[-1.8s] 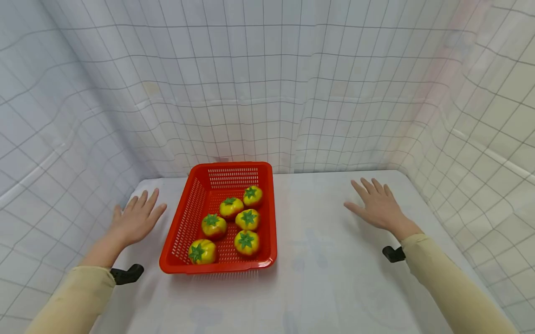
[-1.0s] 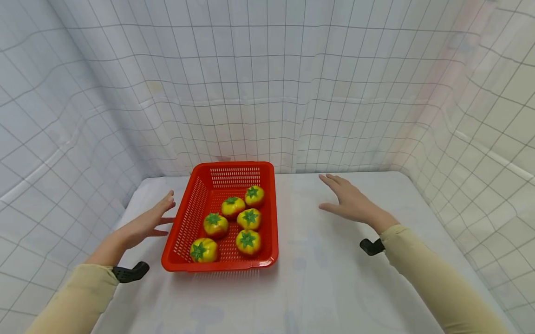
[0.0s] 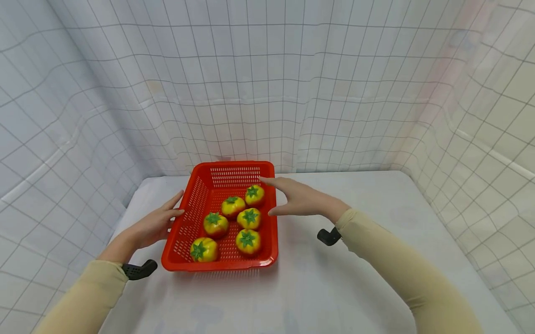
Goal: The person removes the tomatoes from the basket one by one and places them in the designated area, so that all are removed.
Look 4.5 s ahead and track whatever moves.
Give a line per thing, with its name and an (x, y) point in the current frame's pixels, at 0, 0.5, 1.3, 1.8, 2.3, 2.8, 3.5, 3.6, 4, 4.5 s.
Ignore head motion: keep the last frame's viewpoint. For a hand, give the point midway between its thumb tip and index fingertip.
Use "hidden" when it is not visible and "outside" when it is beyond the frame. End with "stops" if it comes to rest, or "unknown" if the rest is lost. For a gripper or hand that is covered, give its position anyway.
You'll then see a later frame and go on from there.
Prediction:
yellow-red tomato with green top: (248, 243) (248, 243) (248, 243) (248, 242) (246, 247) (246, 249) (244, 236) (243, 233) (251, 212) (270, 193)
right hand: (254, 196) (239, 218) (237, 236) (237, 241) (236, 247) (236, 252) (236, 238) (236, 235) (244, 211) (261, 194)

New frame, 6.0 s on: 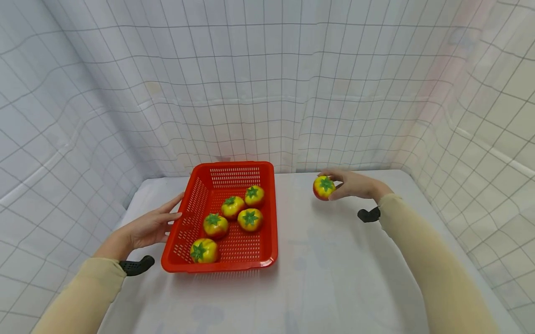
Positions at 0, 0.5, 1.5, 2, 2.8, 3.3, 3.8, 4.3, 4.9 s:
yellow-red tomato with green top: (324, 188) (328, 194) (328, 199) stops
right hand: (315, 187) (319, 193) (319, 198) (319, 198) (319, 198) (319, 198) (320, 199) (327, 195) (338, 179)

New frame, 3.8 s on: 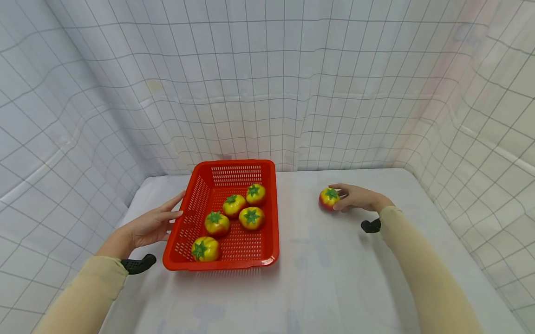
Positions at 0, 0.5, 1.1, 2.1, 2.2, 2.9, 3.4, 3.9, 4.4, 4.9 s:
right hand: (322, 197) (329, 194) (340, 178) (299, 180) (296, 181) (268, 188) (251, 196) (243, 202) (242, 206) (241, 211)

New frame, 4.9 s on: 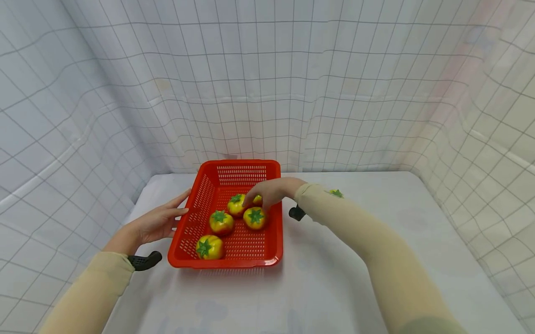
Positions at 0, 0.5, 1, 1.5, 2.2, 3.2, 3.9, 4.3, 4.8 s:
yellow-red tomato with green top: (256, 218) (255, 219) (255, 223) (255, 227) (255, 228) (247, 214) (251, 207) (258, 200) (269, 193)
right hand: (245, 210) (245, 216) (244, 222) (243, 228) (243, 229) (238, 213) (243, 206) (250, 199) (260, 191)

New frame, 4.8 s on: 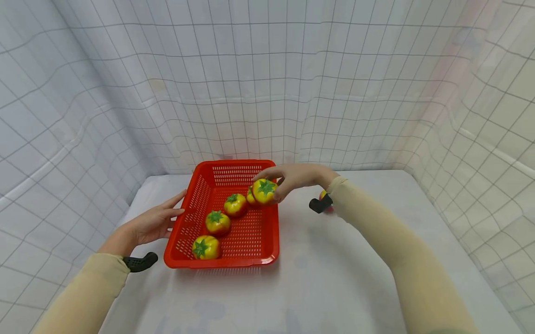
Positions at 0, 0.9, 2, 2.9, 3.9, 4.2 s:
yellow-red tomato with green top: (265, 192) (292, 179) (323, 176) (346, 178) (358, 185) (360, 188)
right hand: (256, 190) (285, 177) (315, 172) (337, 175) (350, 183) (351, 186)

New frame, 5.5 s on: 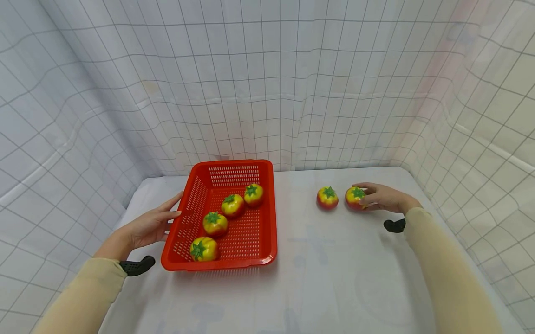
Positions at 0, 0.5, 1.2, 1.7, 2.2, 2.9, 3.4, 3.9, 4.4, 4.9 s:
right hand: (347, 195) (347, 196) (346, 196) (345, 196) (346, 196) (347, 196) (356, 191) (361, 183) (342, 178) (314, 179)

